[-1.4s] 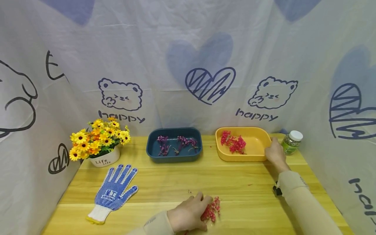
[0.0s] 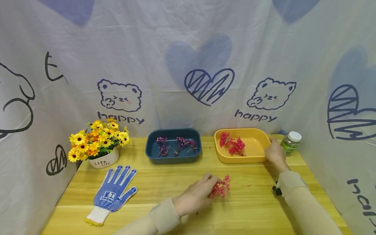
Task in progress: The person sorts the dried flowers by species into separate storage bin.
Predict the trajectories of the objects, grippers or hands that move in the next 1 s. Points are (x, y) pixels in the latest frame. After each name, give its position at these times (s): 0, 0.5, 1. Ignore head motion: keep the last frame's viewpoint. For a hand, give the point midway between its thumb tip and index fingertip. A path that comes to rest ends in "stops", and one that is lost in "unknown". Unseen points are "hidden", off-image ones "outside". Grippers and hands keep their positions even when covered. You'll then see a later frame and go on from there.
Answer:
red dried flower sprig: (219, 189) (230, 156) (242, 138)
left hand: (215, 187) (227, 158) (238, 137)

